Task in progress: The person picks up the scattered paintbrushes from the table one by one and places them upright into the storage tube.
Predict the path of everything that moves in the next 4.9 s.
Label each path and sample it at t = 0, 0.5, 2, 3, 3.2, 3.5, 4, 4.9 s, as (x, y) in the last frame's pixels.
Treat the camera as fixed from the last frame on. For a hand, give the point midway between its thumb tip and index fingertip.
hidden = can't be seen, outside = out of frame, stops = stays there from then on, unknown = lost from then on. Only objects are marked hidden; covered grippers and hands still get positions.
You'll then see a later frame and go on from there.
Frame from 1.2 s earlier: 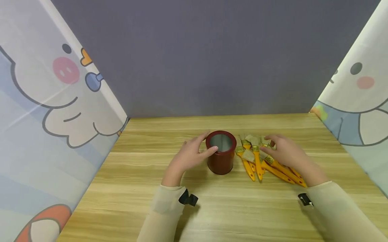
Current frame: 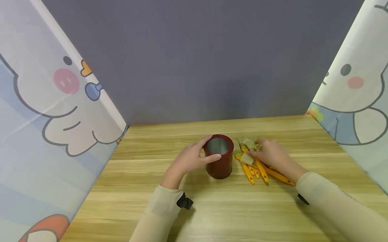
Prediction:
narrow yellow-handled paintbrush: (285, 163) (285, 163) (293, 160) (262, 130) (254, 124) (244, 113) (229, 125) (226, 143)
right hand: (253, 149) (276, 139) (278, 152) (266, 122) (260, 115) (253, 105) (232, 116) (228, 141)

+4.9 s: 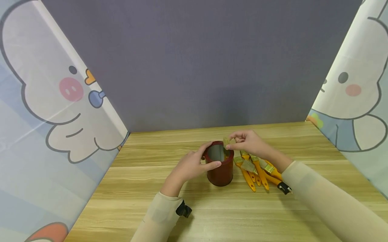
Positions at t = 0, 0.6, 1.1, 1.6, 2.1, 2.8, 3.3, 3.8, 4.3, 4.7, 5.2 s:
narrow yellow-handled paintbrush: (227, 149) (217, 151) stops
yellow-handled paintbrush: (258, 167) (258, 167) (258, 167) (258, 167) (258, 167) (258, 166) (262, 160) (261, 152) (253, 128) (241, 120) (229, 130)
right hand: (228, 146) (240, 135) (254, 136) (257, 144) (257, 154) (256, 163) (256, 160) (257, 147) (262, 127) (245, 117) (240, 127)

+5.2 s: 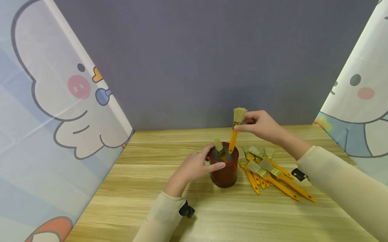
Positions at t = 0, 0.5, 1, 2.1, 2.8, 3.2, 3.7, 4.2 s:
yellow-handled paintbrush: (235, 131) (231, 141) (230, 145) (225, 150) stops
right hand: (246, 128) (241, 137) (238, 143) (228, 145) (244, 133) (254, 130) (264, 135) (272, 153)

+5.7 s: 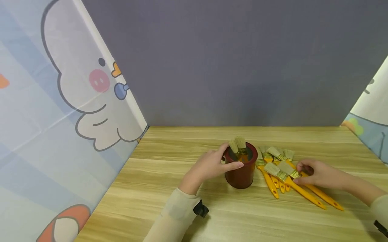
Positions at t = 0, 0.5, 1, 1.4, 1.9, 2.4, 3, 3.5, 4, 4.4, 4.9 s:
wide yellow-handled paintbrush: (310, 185) (312, 184) (307, 172) (296, 148) (272, 120) (253, 135) (247, 150) (240, 154) (237, 155) stops
right hand: (302, 180) (305, 179) (306, 166) (302, 146) (281, 123) (256, 135) (250, 153) (252, 154) (260, 147) (266, 144) (277, 147)

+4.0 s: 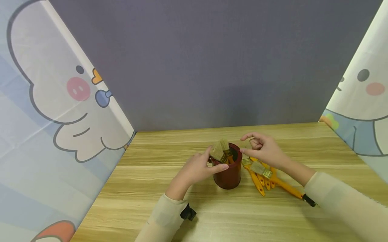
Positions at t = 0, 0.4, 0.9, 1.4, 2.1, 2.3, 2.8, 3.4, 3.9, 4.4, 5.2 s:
wide yellow-handled paintbrush: (279, 182) (279, 182) (279, 182) (279, 182) (279, 182) (279, 182) (278, 181) (279, 181) (280, 180) (278, 176) (267, 155)
right hand: (243, 148) (249, 144) (260, 147) (267, 151) (266, 164) (265, 167) (265, 173) (267, 178) (269, 177) (269, 172) (270, 146)

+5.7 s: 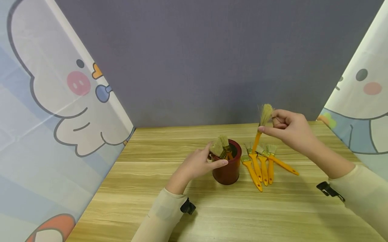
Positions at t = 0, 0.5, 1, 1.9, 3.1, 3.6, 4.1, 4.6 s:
wide yellow-handled paintbrush: (260, 130) (245, 125) (235, 136) (229, 148) stops
right hand: (271, 129) (255, 122) (239, 133) (237, 138) (259, 139) (250, 156) (246, 162) (248, 165)

